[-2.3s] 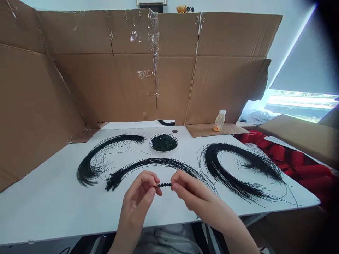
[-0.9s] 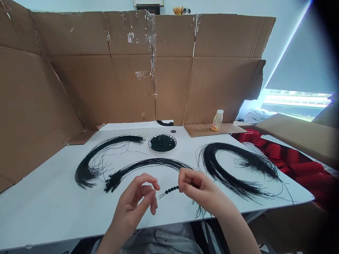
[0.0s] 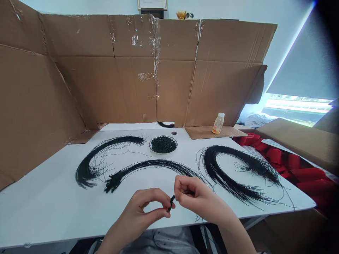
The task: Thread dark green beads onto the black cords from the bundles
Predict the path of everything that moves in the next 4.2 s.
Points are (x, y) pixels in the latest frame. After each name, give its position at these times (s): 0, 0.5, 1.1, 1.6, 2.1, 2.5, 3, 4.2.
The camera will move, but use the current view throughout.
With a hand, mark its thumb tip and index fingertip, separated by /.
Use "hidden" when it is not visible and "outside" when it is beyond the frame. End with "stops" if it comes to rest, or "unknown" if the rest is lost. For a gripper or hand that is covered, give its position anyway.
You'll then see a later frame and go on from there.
black cord with dark green beads: (172, 200) (169, 203) (171, 200) (170, 203) (155, 201) (158, 166) (155, 163) hidden
left hand: (170, 211)/(171, 213) (168, 211)/(167, 208) (167, 205)/(168, 208) (167, 209)/(168, 210) (143, 195)/(146, 198) (110, 163)/(109, 165) (121, 173)/(118, 173) (80, 137)/(79, 138)
right hand: (178, 200)/(180, 201) (179, 204)/(179, 205) (177, 201)/(180, 201) (178, 205)/(181, 205) (169, 208)/(171, 217) (202, 172)/(201, 175) (183, 172)/(186, 178) (174, 180)/(175, 184)

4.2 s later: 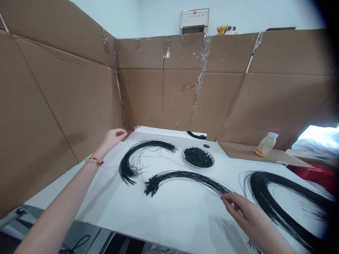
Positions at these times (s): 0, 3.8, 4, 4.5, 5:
black cord: hidden (252, 192) (262, 201) (274, 223) (257, 204)
left hand: (129, 134)/(128, 134) (246, 149)/(238, 152) (251, 165)/(244, 166) (259, 192)/(254, 193) (257, 201)/(255, 205)

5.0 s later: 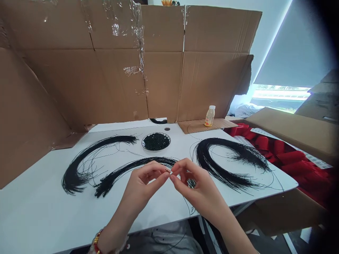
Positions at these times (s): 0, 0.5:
left hand: (172, 172)/(170, 177) (167, 178)/(168, 184)
right hand: (172, 176)/(172, 176) (170, 181)/(168, 191)

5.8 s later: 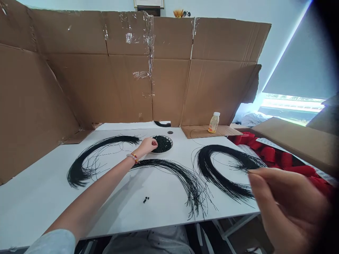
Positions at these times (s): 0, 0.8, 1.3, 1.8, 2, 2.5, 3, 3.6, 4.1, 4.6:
black cord: (241, 168) (173, 189) (173, 191) (172, 195) (170, 195) (170, 193) (170, 197) (170, 199) (170, 201) (167, 186)
dark green bead: hidden (163, 186) (164, 188) (164, 187) (164, 187) (163, 187) (163, 191) (163, 193) (164, 196) (171, 187)
left hand: (163, 144)/(162, 142) (166, 190)/(162, 188) (167, 192)/(164, 190) (170, 189)/(165, 189) (169, 189)/(165, 190) (167, 191)/(164, 188) (168, 194)/(165, 190) (168, 195)/(166, 192) (169, 199)/(166, 196) (158, 192)/(162, 175)
right hand: (237, 172)/(240, 173) (172, 193)/(180, 202) (175, 199)/(182, 205) (177, 201)/(179, 210) (177, 202)/(177, 211) (174, 201)/(176, 208) (174, 203)/(175, 212) (174, 204)/(178, 215) (175, 206)/(178, 216) (175, 188)/(177, 197)

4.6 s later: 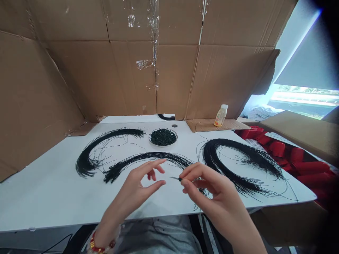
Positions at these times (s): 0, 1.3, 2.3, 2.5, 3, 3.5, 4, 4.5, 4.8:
black cord: (176, 178) (172, 173) (178, 199) (178, 199) (161, 166) (162, 178) stops
dark green bead: (180, 179) (177, 174) (157, 169) (157, 169) (163, 166) (166, 179) (166, 180) (165, 182) (165, 182)
dark green bead: hidden (155, 179) hidden hidden (154, 169) (156, 175) (157, 177) (157, 175) (158, 178)
left hand: (165, 183)/(169, 167) (157, 176)/(156, 180) (155, 171)/(158, 171) (154, 171)/(159, 170) (154, 170)/(154, 170) (157, 176)/(157, 175) (158, 177)/(157, 177) (158, 176)/(158, 176) (160, 179)/(160, 179)
right hand: (184, 180)/(186, 190) (179, 174)/(180, 183) (158, 168)/(158, 174) (157, 167)/(158, 172) (164, 166)/(165, 172) (165, 180)/(169, 187) (166, 182)/(171, 187) (167, 187)/(171, 192) (166, 186)/(171, 191)

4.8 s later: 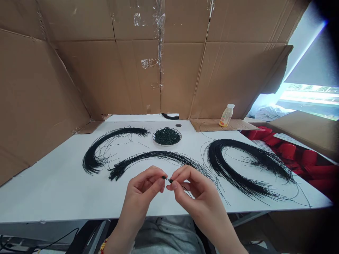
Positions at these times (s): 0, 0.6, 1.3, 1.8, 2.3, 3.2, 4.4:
black cord: (168, 179) (168, 180) (169, 183) (168, 184) (168, 185) (170, 191) (169, 191)
dark green bead: (171, 181) (170, 182) (173, 185) (174, 185) (173, 187) (171, 191) (171, 192)
dark green bead: (164, 177) (164, 177) (171, 183) (171, 184) (171, 186) (168, 190) (168, 190)
dark green bead: hidden hidden (165, 181) (164, 182) (163, 183) (164, 188) (164, 188)
left hand: (165, 178)/(165, 178) (165, 178)/(166, 178) (164, 178)/(162, 173) (164, 180)/(162, 177) (164, 181)/(162, 177) (165, 186)/(163, 184) (166, 185)/(164, 185)
right hand: (172, 185)/(176, 191) (171, 187)/(176, 193) (174, 187)/(181, 193) (175, 190)/(182, 195) (174, 192)/(182, 196) (175, 194)/(178, 199) (175, 196)/(176, 200)

